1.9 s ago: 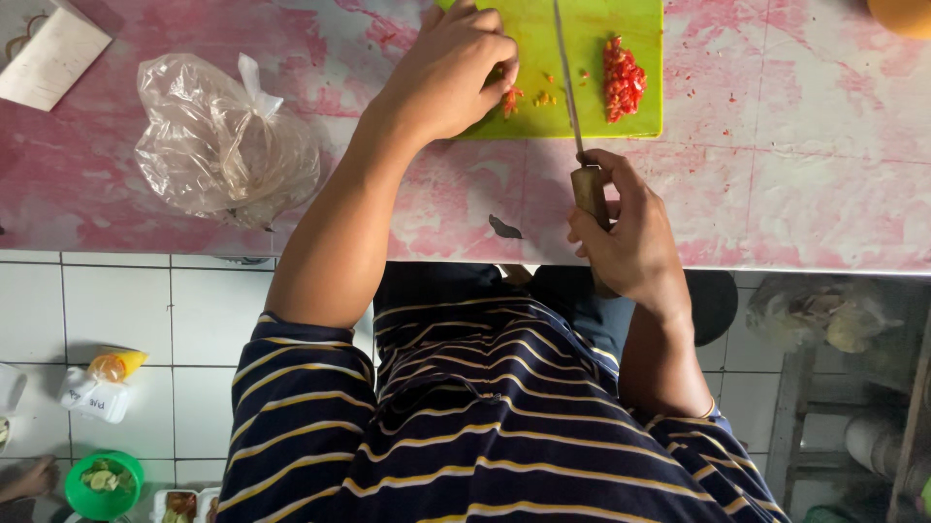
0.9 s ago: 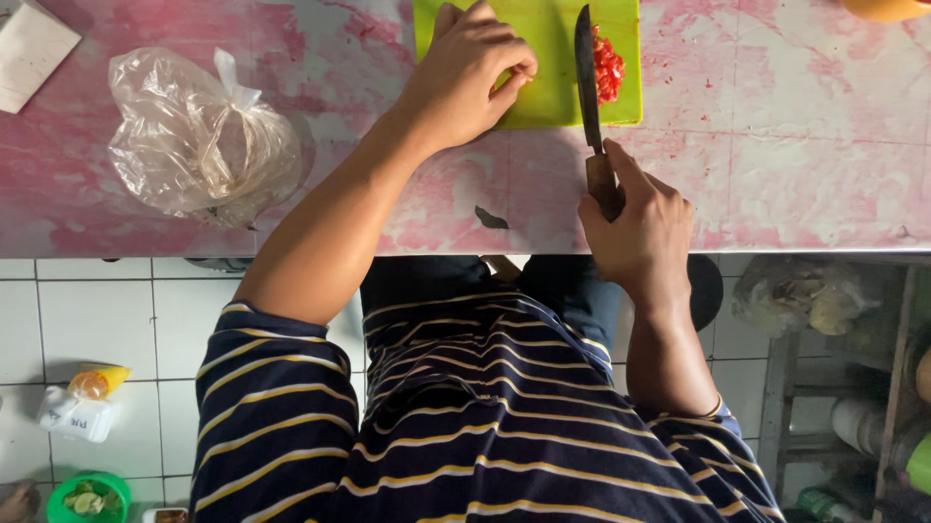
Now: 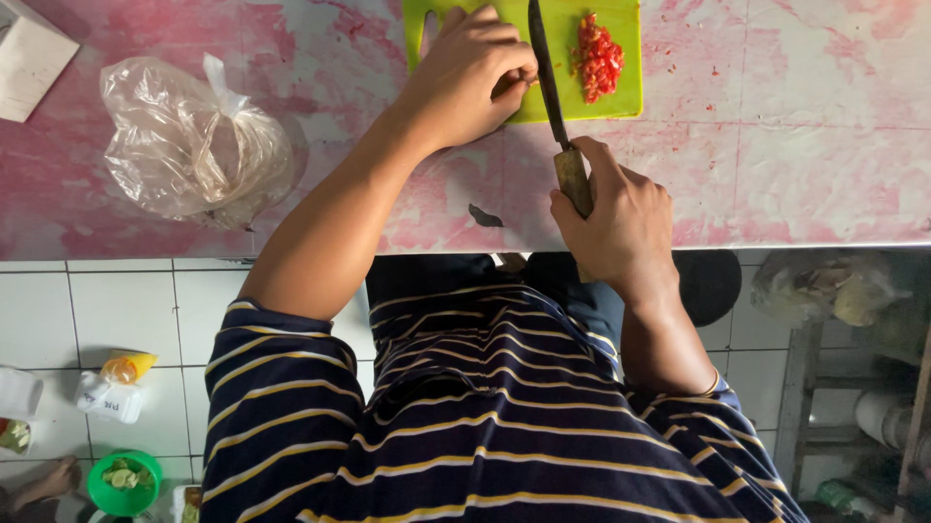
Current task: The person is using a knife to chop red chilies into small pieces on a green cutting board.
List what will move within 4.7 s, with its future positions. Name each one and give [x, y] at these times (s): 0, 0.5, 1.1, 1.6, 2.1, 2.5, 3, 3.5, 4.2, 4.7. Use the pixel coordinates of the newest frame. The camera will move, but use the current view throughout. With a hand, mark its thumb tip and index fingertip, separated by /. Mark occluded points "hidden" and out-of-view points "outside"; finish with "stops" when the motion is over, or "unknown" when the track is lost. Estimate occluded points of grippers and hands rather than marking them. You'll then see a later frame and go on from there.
knife with wooden handle: [561, 139] [562, 137] [548, 117] [547, 121] [544, 123] [535, 122] [533, 114] [565, 127] [544, 132] [550, 128]
red chili piece: [531, 80] [531, 83] hidden hidden hidden hidden hidden [503, 89] [497, 84] [502, 78]
left hand: [514, 87]/[516, 88] [519, 90]/[517, 88] [520, 92]/[516, 89] [513, 93]/[513, 86] [515, 88]/[510, 82] [511, 89]/[510, 88] [514, 91]/[503, 87] [492, 86]/[494, 73] [486, 93]/[496, 76] [503, 85]/[503, 76]
right hand: [554, 193]/[576, 144] [558, 199]/[568, 133] [534, 183]/[547, 111] [539, 182]/[551, 113] [533, 186]/[543, 120] [520, 184]/[534, 118] [523, 170]/[534, 105] [557, 181]/[571, 116] [540, 188]/[553, 129] [543, 185]/[557, 122]

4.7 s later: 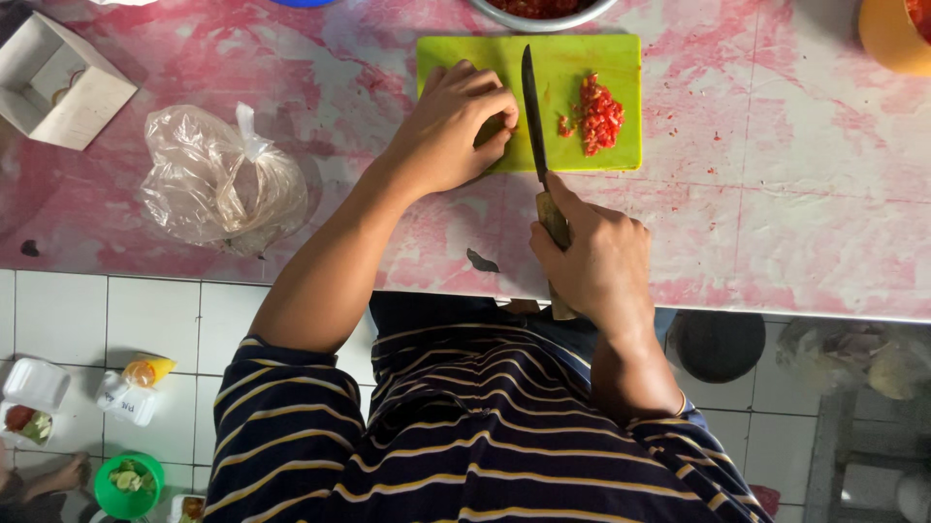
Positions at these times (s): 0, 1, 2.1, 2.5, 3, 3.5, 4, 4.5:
right hand: [534, 230]/[549, 173] [532, 224]/[537, 166] [558, 228]/[556, 181] [545, 235]/[547, 180] [544, 227]/[548, 168] [546, 240]/[551, 184] [542, 242]/[548, 194] [533, 239]/[543, 191]

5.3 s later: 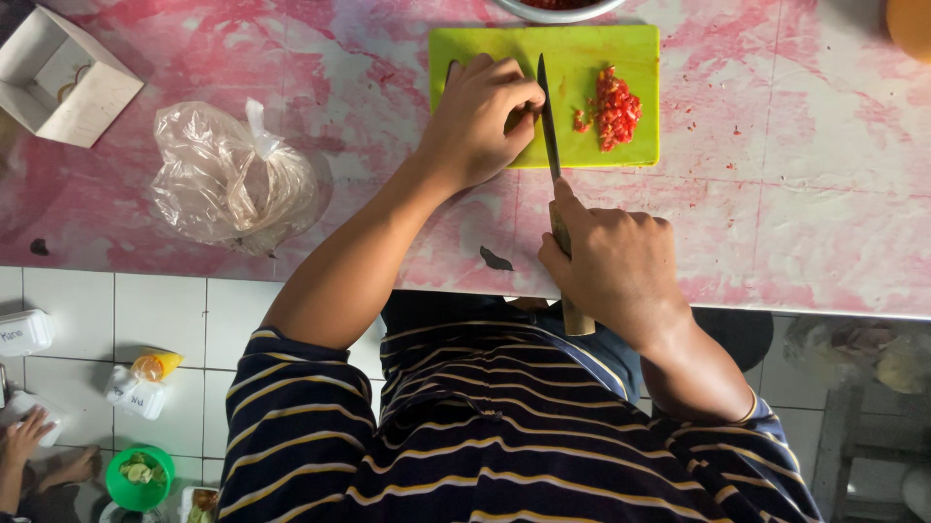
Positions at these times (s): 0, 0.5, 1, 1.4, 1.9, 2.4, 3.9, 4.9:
knife with wooden handle: [557, 185] [548, 176] [565, 169] [585, 172] [555, 174] [552, 174] [539, 175] [611, 184]
left hand: [528, 118]/[530, 114] [528, 120]/[526, 118] [527, 121]/[531, 106] [537, 123]/[529, 117] [526, 127]/[521, 123] [527, 127]/[525, 126] [509, 119]/[508, 116] [507, 130]/[506, 126]
right hand: [549, 240]/[559, 183] [536, 233]/[551, 172] [553, 225]/[566, 166] [570, 226]/[591, 170] [546, 230]/[558, 172] [543, 230]/[553, 177] [532, 231]/[543, 172] [596, 236]/[618, 179]

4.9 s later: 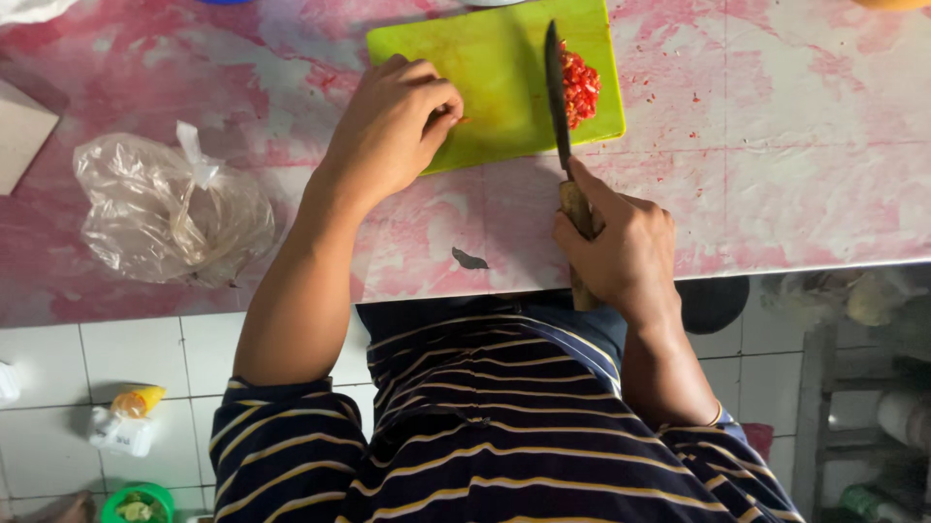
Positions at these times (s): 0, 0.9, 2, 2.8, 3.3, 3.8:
knife with wooden handle: [566, 164] [502, 168] [498, 153] [494, 161] [490, 160] [489, 170]
left hand: [451, 120]/[449, 116] [469, 118]/[463, 114] [474, 126]/[470, 120] [472, 131]/[470, 122] [469, 129]/[467, 122] [458, 110]/[451, 102]
right hand: [558, 220]/[573, 158] [500, 225]/[508, 162] [488, 211]/[497, 147] [484, 220]/[493, 157] [484, 218]/[491, 157] [493, 225]/[497, 166]

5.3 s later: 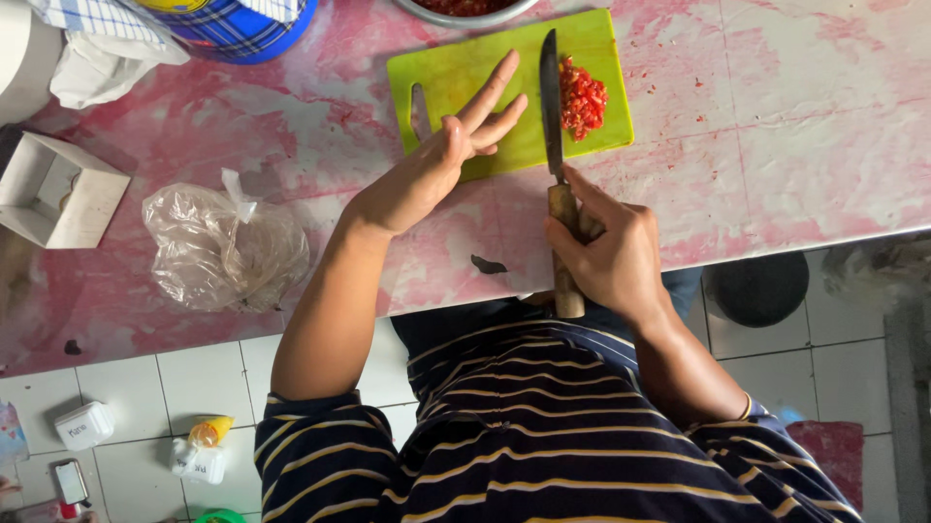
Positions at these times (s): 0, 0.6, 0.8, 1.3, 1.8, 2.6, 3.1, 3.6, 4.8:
knife with wooden handle: [559, 173] [578, 174] [579, 195] [594, 224] [585, 177] [579, 166] [601, 226] [576, 193] [564, 194]
left hand: [465, 147]/[508, 66] [558, 209]/[577, 155] [545, 182]/[569, 141] [501, 135]/[502, 73] [507, 127]/[507, 62] [536, 162]/[549, 110] [495, 115]/[502, 90] [498, 118]/[508, 106] [407, 119]/[399, 69]
right hand: [554, 225]/[568, 163] [581, 228]/[599, 156] [587, 248]/[599, 173] [604, 277]/[607, 211] [582, 224]/[603, 160] [590, 211]/[598, 145] [611, 263]/[609, 211] [590, 234]/[587, 180] [578, 223]/[575, 184]

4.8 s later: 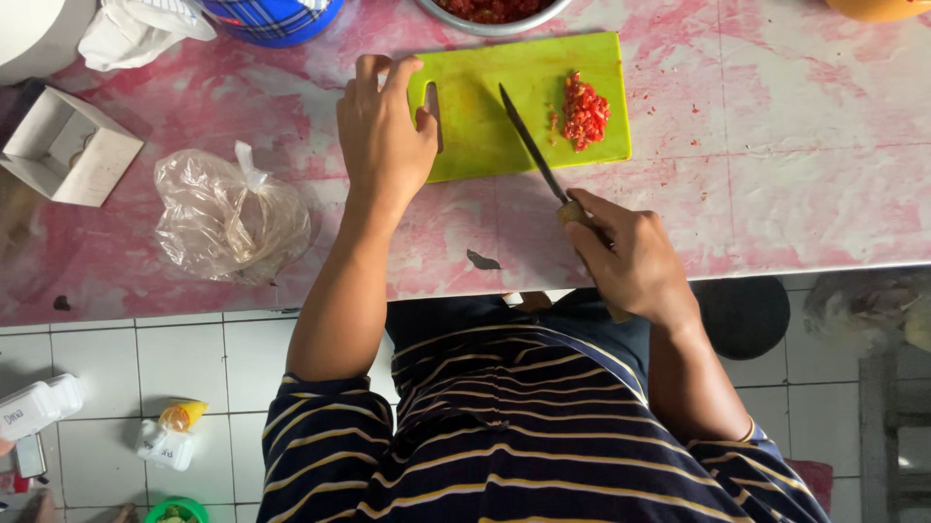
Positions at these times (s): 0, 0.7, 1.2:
knife with wooden handle: [563, 199] [511, 214] [598, 213]
green cutting board: [516, 108] [518, 112] [524, 129]
left hand: [418, 114]/[415, 64] [435, 102]/[389, 34] [434, 157]/[440, 122]
right hand: [573, 228]/[573, 191] [523, 250]/[522, 209] [607, 248]/[608, 212]

